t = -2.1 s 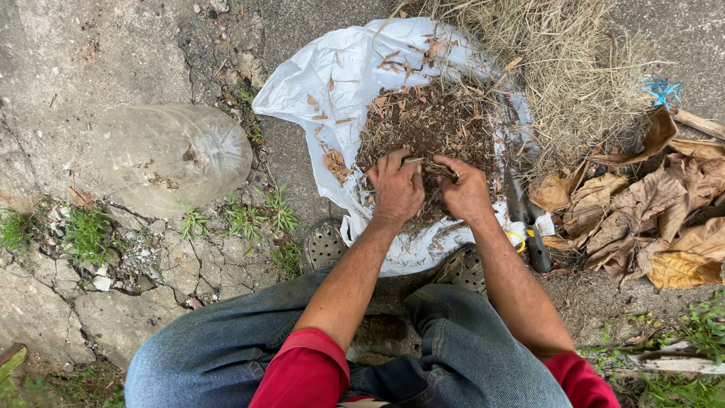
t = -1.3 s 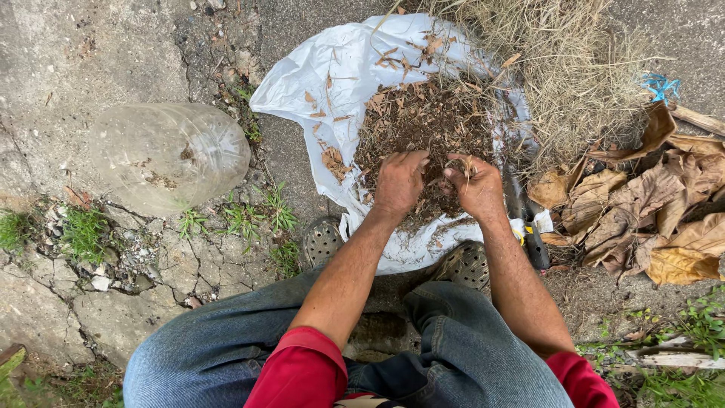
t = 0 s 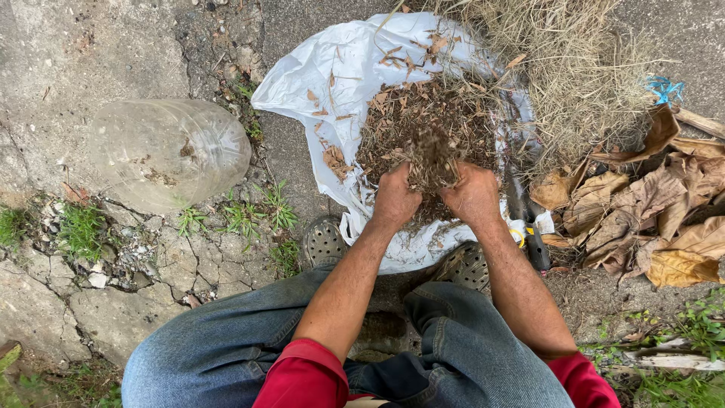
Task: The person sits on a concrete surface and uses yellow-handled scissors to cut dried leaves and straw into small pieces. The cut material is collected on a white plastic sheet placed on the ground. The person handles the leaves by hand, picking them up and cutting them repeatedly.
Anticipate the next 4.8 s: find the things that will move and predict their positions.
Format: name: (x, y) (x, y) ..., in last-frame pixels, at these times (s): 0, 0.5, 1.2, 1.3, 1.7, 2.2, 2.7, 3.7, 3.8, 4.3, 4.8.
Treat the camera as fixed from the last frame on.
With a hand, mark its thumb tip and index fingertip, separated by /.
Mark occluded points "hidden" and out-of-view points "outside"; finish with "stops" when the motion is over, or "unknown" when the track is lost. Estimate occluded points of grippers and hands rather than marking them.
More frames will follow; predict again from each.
left hand: (415, 192)/(417, 176) (418, 174)/(409, 156) (412, 174)/(414, 159) (412, 172)/(412, 161) (412, 172)/(412, 170) (419, 179)/(414, 159) (437, 182)/(404, 125) (427, 164)/(419, 152) (425, 156)/(418, 157) (432, 151)/(412, 151) (419, 160)/(418, 141)
right hand: (445, 189)/(451, 174) (435, 162)/(439, 143) (421, 143)/(425, 134) (426, 136)/(432, 130) (439, 176)/(446, 181) (442, 158)/(446, 158) (440, 170)/(464, 131) (441, 169)/(453, 165) (443, 171)/(448, 159) (444, 175)/(451, 163) (433, 167)/(445, 119)

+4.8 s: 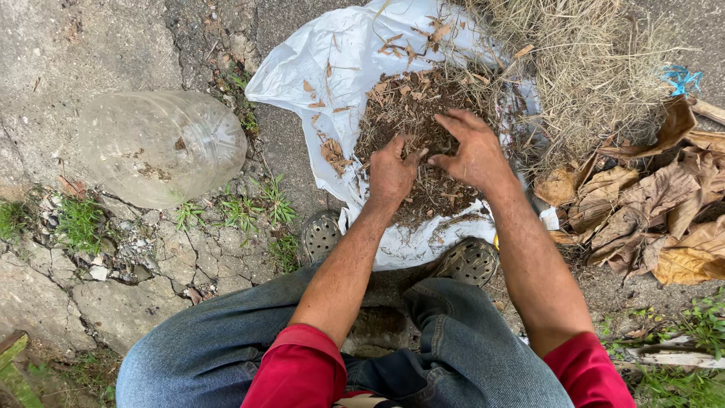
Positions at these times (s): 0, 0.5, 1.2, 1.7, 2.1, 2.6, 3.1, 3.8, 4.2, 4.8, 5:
left hand: (417, 155)/(416, 136) (417, 170)/(424, 105) (409, 144)/(427, 118) (422, 124)/(413, 142) (420, 151)/(419, 127) (412, 141)/(402, 98) (411, 143)/(411, 125) (416, 122)/(408, 136) (420, 114)/(420, 130) (394, 110)/(387, 101) (398, 120)/(389, 111)
right hand: (431, 163)/(443, 114) (438, 163)/(436, 141) (437, 157)/(442, 142) (429, 146)/(455, 161) (437, 136)/(444, 132) (406, 145)/(416, 99) (411, 137)/(431, 131) (433, 132)/(449, 154) (439, 148)/(445, 141) (434, 147)/(447, 134) (436, 144)/(448, 131)

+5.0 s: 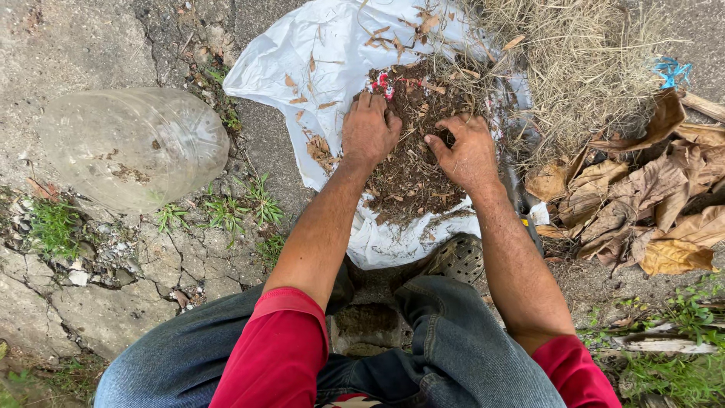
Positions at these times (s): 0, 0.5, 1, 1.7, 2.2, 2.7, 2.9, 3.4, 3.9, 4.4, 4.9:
left hand: (389, 115)/(380, 107) (400, 125)/(392, 115) (396, 135)/(408, 113) (423, 156)/(387, 115) (421, 142)/(409, 131) (402, 101)/(405, 114) (396, 115)/(398, 97) (421, 174)/(390, 135) (406, 123)/(403, 114) (400, 180)/(363, 164) (423, 170)/(413, 168)
right hand: (429, 140)/(441, 125) (405, 161)/(412, 128) (425, 148)/(429, 128) (420, 165)/(436, 114) (423, 162)/(417, 133) (412, 173)/(434, 138) (421, 185)/(439, 137) (431, 179)/(432, 138) (431, 156)/(443, 149) (439, 202)/(481, 160) (424, 201)/(440, 174)

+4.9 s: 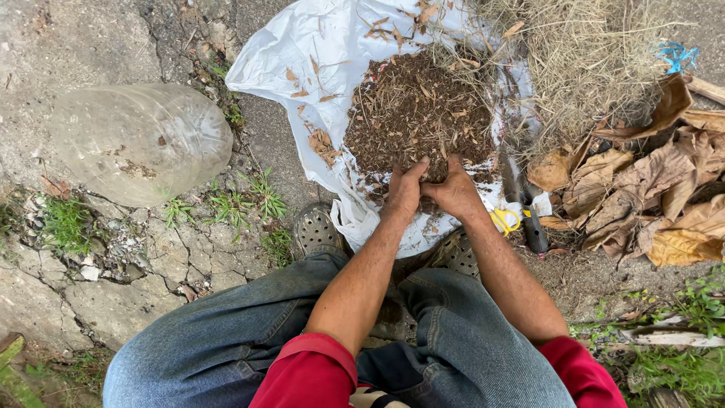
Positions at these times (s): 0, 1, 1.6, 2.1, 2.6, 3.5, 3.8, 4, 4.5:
bunch of dried brown leaves: (549, 170) (549, 170) (549, 170) (549, 170) (549, 170) (549, 170) (549, 170) (549, 170) (522, 164)
pile of soil mixed with leaf and straw clippings: (419, 120) (419, 126) (419, 126) (424, 126) (420, 124) (435, 118) (444, 109) (425, 112) (425, 112)
left hand: (424, 158)/(414, 156) (395, 148)/(368, 131) (415, 142)/(412, 139) (395, 127)/(379, 100) (428, 118)/(422, 112) (416, 144)/(414, 122) (427, 146)/(431, 132) (440, 154)/(445, 144) (480, 186)/(490, 129)
right hand: (424, 188)/(442, 162) (434, 163)/(468, 122) (420, 175)/(423, 143) (450, 153)/(467, 116) (426, 144)/(432, 113) (445, 147)/(448, 138) (451, 162)/(460, 126) (488, 161)/(510, 136) (523, 168)/(520, 161)

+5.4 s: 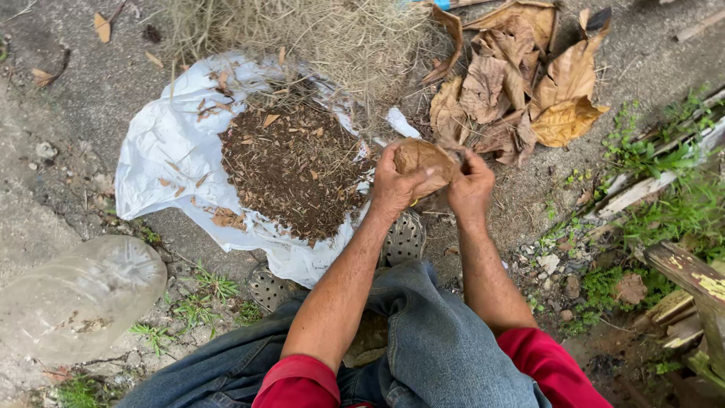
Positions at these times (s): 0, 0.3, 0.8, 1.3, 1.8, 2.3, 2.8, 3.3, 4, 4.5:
bunch of dried brown leaves: (425, 165) (421, 169) (402, 164) (407, 176) (395, 196) (380, 211) (316, 228) (285, 298) (238, 333) (282, 233)
left hand: (431, 172)/(410, 142) (426, 172)/(415, 149) (408, 166)/(394, 144) (413, 177)/(395, 146) (398, 191)/(378, 154) (387, 208)/(352, 163) (326, 208)/(306, 172) (314, 266)/(271, 198) (304, 283)/(209, 199) (313, 215)/(297, 197)
right hand: (453, 160)/(450, 149) (427, 168)/(420, 163) (432, 144)/(468, 127) (473, 153)/(475, 145) (488, 160)/(507, 160) (432, 186)/(436, 177) (381, 244)/(372, 222) (371, 277)/(356, 279) (285, 280)/(269, 270) (329, 207)/(300, 176)

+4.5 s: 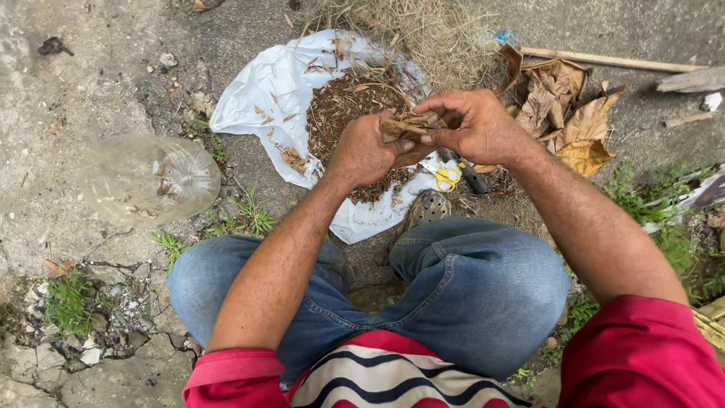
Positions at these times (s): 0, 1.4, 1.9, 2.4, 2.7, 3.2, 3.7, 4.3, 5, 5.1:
yellow-handled scissors: (442, 176) (429, 138) (415, 120) (418, 106) (425, 89) (411, 137) (416, 134) (437, 123) (452, 127) (457, 124)
bunch of dried brown leaves: (408, 129) (379, 140) (377, 130) (388, 133) (394, 115) (359, 109) (360, 117) (368, 112) (394, 158) (395, 156)
left hand: (412, 145)/(402, 134) (379, 151)/(367, 144) (376, 143)/(373, 118) (397, 131)/(391, 126) (402, 116)/(387, 114) (361, 102)/(353, 96) (368, 109)/(354, 104) (367, 103)/(358, 100) (382, 131)/(396, 148) (389, 130)/(402, 140)
right hand: (427, 140)/(418, 113) (441, 149)/(437, 127) (408, 147)/(418, 96) (411, 130)/(419, 102) (419, 110)/(428, 82) (403, 174)/(415, 128) (397, 166)/(413, 144) (411, 168)/(411, 114) (414, 169)/(420, 136) (416, 165)/(422, 126)

